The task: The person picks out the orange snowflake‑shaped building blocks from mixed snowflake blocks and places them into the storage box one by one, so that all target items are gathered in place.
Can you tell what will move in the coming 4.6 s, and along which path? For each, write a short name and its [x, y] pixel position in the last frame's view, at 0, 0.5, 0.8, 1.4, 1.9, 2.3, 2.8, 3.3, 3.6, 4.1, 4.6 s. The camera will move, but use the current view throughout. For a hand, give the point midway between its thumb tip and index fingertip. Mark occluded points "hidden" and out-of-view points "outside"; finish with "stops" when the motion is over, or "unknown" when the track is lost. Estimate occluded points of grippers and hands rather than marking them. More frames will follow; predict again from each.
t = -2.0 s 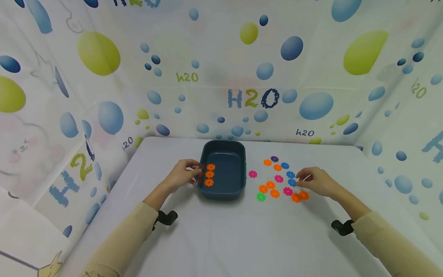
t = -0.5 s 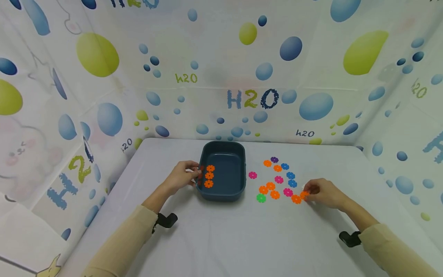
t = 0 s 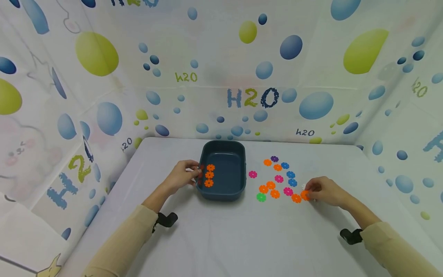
orange snowflake block: [305, 195] [300, 188] [290, 181] [265, 172] [237, 163] [228, 157] [217, 146] [213, 156] [212, 161] [210, 162] [210, 164]
right hand: [299, 194] [294, 185] [286, 179] [260, 171] [234, 161] [224, 156] [213, 145] [209, 154] [209, 159] [208, 161] [208, 163]

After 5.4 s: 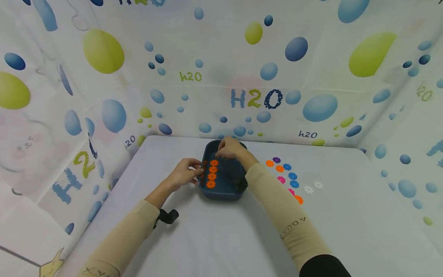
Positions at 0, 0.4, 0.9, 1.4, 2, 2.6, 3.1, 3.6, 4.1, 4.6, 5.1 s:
orange snowflake block: [300, 200] [300, 200] [300, 200] [300, 200] [300, 200] [300, 200] [296, 203] [297, 202] [295, 200] [285, 185] [267, 169]
right hand: [211, 154] [217, 152] [233, 154] [256, 157] [286, 173] [293, 195] [292, 202] [292, 201] [290, 197] [282, 183] [265, 169]

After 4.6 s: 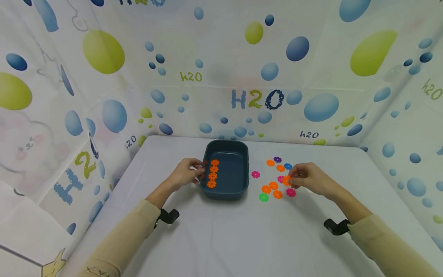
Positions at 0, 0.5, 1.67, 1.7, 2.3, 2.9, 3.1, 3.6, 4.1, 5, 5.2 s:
orange snowflake block: [287, 181] [270, 166] [227, 148] [227, 148] [219, 151] [216, 156] stops
right hand: [284, 180] [266, 166] [224, 147] [223, 147] [216, 150] [214, 156] [213, 157] [213, 157] [212, 149] [234, 152] [246, 155]

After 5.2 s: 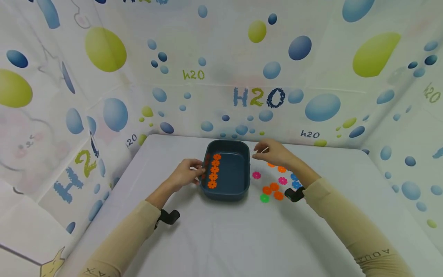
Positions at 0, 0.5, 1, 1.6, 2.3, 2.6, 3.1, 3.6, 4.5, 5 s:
orange snowflake block: [282, 169] [282, 169] [282, 169] [281, 169] [280, 168] [281, 168] [278, 168] [268, 162] [232, 150] [224, 150]
right hand: [248, 154] [275, 164] [278, 167] [276, 169] [275, 168] [276, 168] [273, 165] [263, 160] [227, 148] [221, 149]

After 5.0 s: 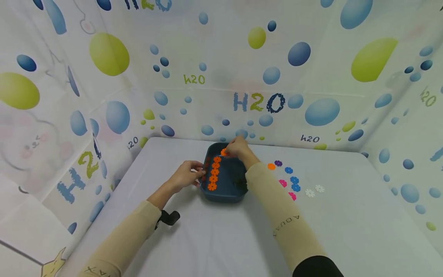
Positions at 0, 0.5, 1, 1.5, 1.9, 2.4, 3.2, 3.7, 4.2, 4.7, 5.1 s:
right hand: [221, 151] [228, 150] [225, 155] [225, 154] [226, 154] [223, 151] [251, 163] [271, 163] [271, 163] [267, 165] [266, 167]

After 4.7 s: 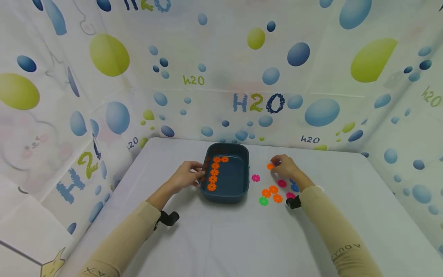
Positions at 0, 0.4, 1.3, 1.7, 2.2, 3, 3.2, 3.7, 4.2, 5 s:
orange snowflake block: [271, 166] [269, 167] [272, 169] [273, 166] [267, 163] [237, 152] [233, 147] [225, 157] [224, 162] [225, 163]
right hand: [266, 166] [265, 168] [268, 167] [268, 165] [263, 162] [234, 150] [229, 146] [221, 156] [221, 159] [222, 160]

